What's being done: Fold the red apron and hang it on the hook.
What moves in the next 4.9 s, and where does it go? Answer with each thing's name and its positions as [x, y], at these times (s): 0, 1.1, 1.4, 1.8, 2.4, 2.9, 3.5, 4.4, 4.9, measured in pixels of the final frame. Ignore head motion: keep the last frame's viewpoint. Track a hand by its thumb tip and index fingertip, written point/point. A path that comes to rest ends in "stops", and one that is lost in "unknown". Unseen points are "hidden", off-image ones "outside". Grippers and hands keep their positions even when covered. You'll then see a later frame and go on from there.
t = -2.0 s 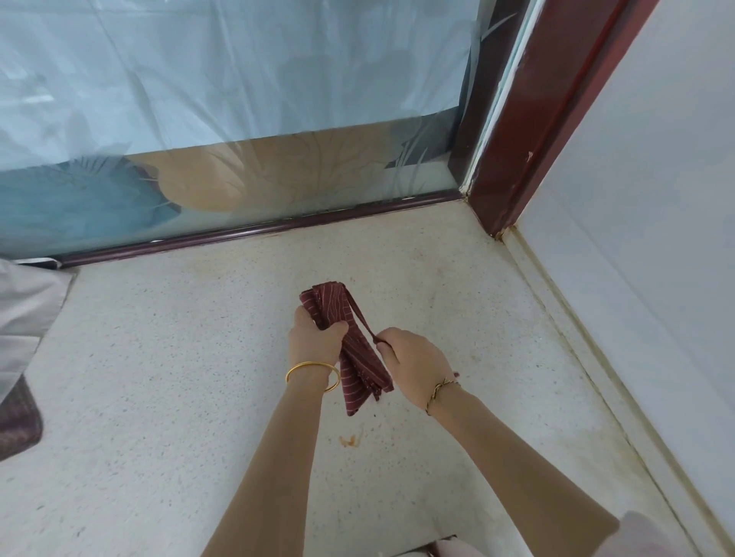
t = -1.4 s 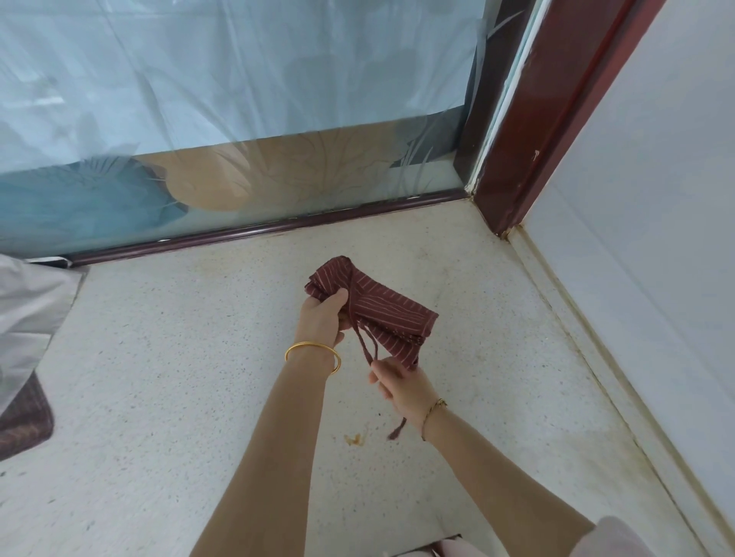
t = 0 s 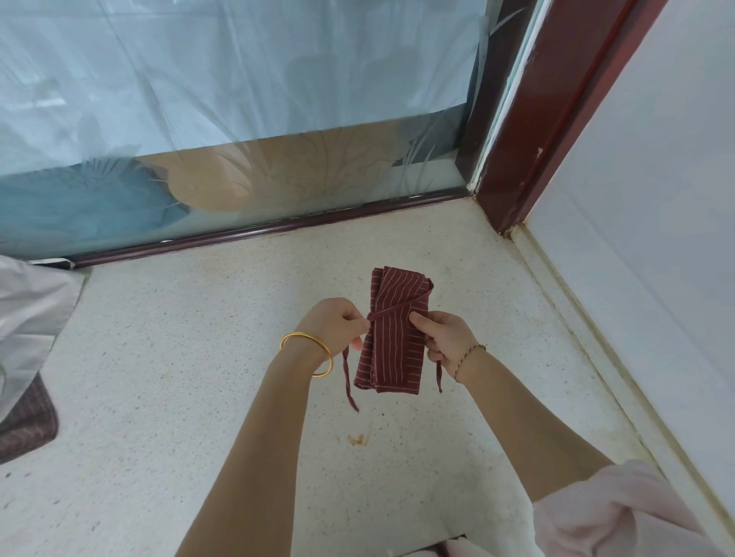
red striped apron: [394, 331] [379, 390] [387, 394] [387, 402] [388, 402] [384, 400] [380, 411] [370, 397] [372, 397]
left hand: [364, 318]/[364, 328] [396, 363]/[378, 379] [360, 382]/[391, 365] [400, 379]/[398, 382] [395, 368]/[409, 368] [388, 382]/[396, 370] [380, 389]/[387, 381] [369, 378]/[364, 378] [370, 377]/[364, 382]
right hand: [409, 315]/[406, 323] [401, 366]/[401, 361] [399, 369]/[397, 366] [391, 368]/[387, 362] [403, 366]/[403, 363] [402, 364]/[400, 372] [394, 384]/[385, 383] [388, 367]/[384, 365] [401, 364]/[400, 371]

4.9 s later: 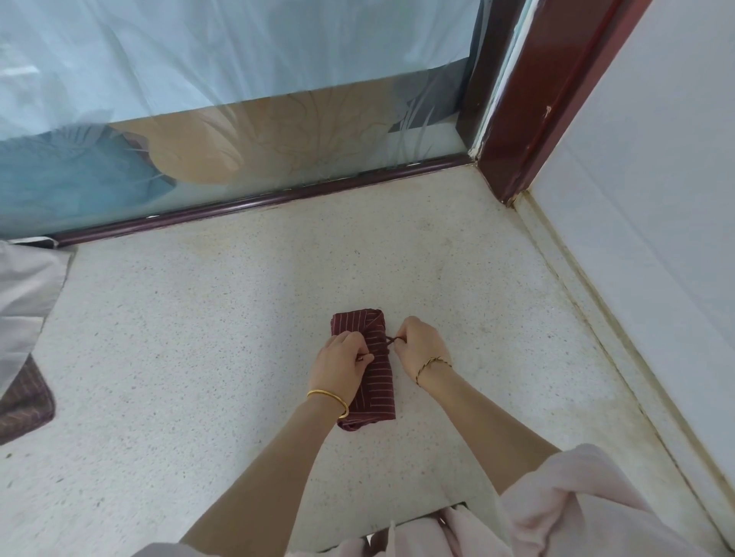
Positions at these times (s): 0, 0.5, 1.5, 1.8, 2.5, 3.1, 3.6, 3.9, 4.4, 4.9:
red striped apron: [371, 372] [370, 377] [370, 383] [370, 385] [376, 372] [379, 361] [377, 355] [379, 339] [562, 241] hidden
left hand: [369, 352]/[363, 358] [376, 344]/[365, 355] [371, 341]/[375, 344] [375, 344]/[373, 350] [370, 350]/[380, 347] [374, 343]/[374, 344] [396, 373]/[365, 344] [383, 345]/[368, 333] [533, 224]/[549, 220] unknown
right hand: [401, 338]/[399, 346] [423, 344]/[419, 344] [380, 355]/[397, 319] [380, 356]/[383, 352] [390, 355]/[386, 351] [408, 350]/[412, 347] [414, 357]/[417, 350] [425, 353]/[424, 343] [566, 256]/[571, 227] unknown

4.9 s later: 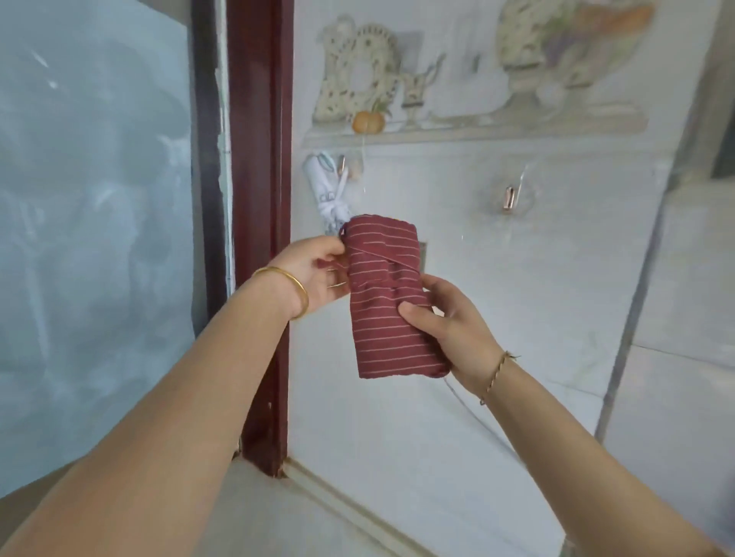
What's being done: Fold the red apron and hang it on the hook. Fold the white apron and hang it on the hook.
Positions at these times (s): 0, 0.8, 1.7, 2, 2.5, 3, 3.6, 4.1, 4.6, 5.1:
red striped apron: [388, 296] [394, 50] [395, 77] [394, 71] [394, 70] [398, 75] [388, 109] hidden hidden hidden
left hand: [349, 250]/[351, 247] [375, 95]/[370, 56] [367, 138]/[366, 103] [373, 139]/[377, 97] [366, 145]/[382, 97] [362, 148]/[368, 104] [218, 310]/[228, 303] unknown
right hand: [393, 305]/[403, 277] [396, 57]/[417, 26] [401, 104]/[425, 73] [400, 107]/[417, 79] [396, 106]/[406, 78] [397, 123]/[416, 93] [254, 309]/[249, 297] outside unknown

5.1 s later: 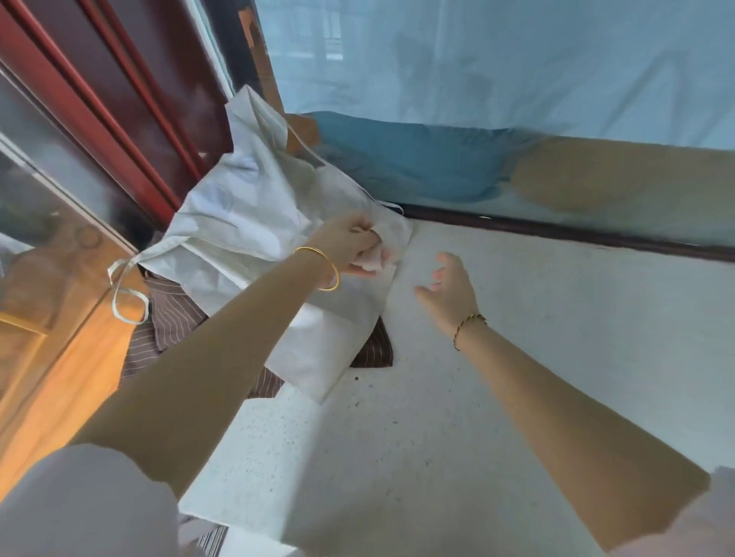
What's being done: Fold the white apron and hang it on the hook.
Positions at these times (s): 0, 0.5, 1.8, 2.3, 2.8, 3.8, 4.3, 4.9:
white apron with utensil print: [293, 247] [383, 295] outside outside outside outside outside outside
left hand: [374, 241]/[376, 239] [450, 210]/[462, 206] outside outside outside outside outside [518, 380]/[526, 348]
right hand: [416, 289]/[435, 257] [448, 273]/[455, 288] outside outside outside outside outside outside

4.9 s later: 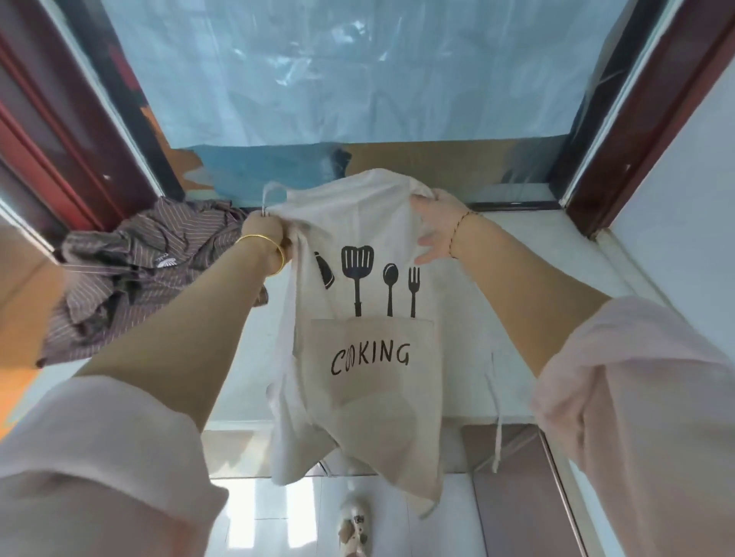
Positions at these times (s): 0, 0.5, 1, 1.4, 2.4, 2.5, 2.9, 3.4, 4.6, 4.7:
white apron with utensil print: [362, 333] [291, 178] [415, 288] [440, 310] [403, 285] [402, 287] [411, 292] [415, 301] [439, 313] [437, 315]
left hand: [279, 226]/[284, 213] [260, 70]/[274, 38] [507, 311]/[515, 309] [386, 253]/[389, 247] [374, 235]/[372, 228] [391, 256]/[385, 252] [397, 258]/[393, 244] [455, 383]/[447, 374] [489, 400]/[486, 428] [466, 414]/[463, 455]
right hand: [409, 196]/[412, 199] [327, 11]/[313, 11] [536, 242]/[564, 239] [453, 267]/[448, 264] [420, 263]/[424, 247] [426, 264]/[429, 249] [447, 264]/[445, 251] [487, 352]/[475, 355] [517, 388]/[515, 384] [522, 391]/[516, 388]

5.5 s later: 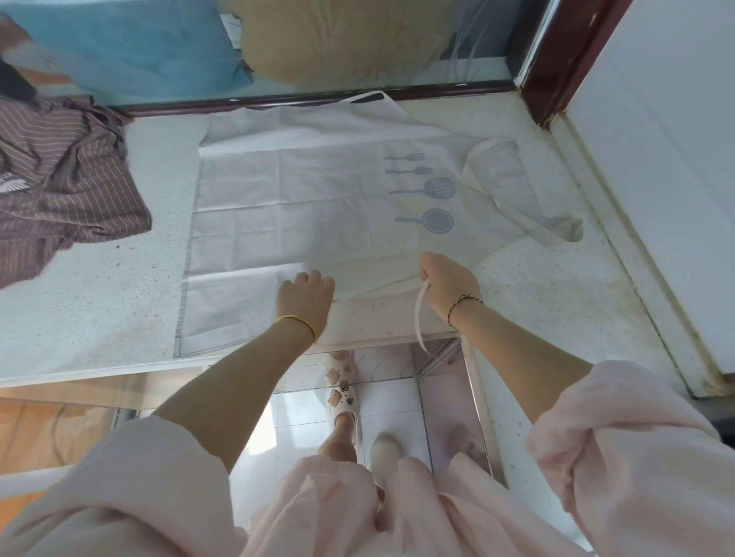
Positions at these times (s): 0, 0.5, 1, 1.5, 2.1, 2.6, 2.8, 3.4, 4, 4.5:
white apron with utensil print: [342, 232] [346, 231] [326, 269] [319, 258] [329, 235] [331, 230] [331, 231] [327, 228] [329, 217] [330, 222]
left hand: [315, 299]/[323, 285] [264, 321]/[259, 311] [220, 204]/[216, 209] [231, 187]/[238, 193] [240, 162]/[243, 157] [251, 150]/[249, 150] [255, 149]/[252, 154] [250, 150]/[244, 152] [330, 164]/[337, 157] [338, 179]/[345, 158]
right hand: [442, 277]/[427, 274] [451, 294]/[441, 288] [399, 142]/[383, 147] [363, 165]/[363, 172] [392, 157]/[395, 155] [385, 147]/[394, 151] [389, 145]/[395, 153] [391, 152]/[393, 149] [348, 174]/[366, 179] [447, 47]/[443, 62]

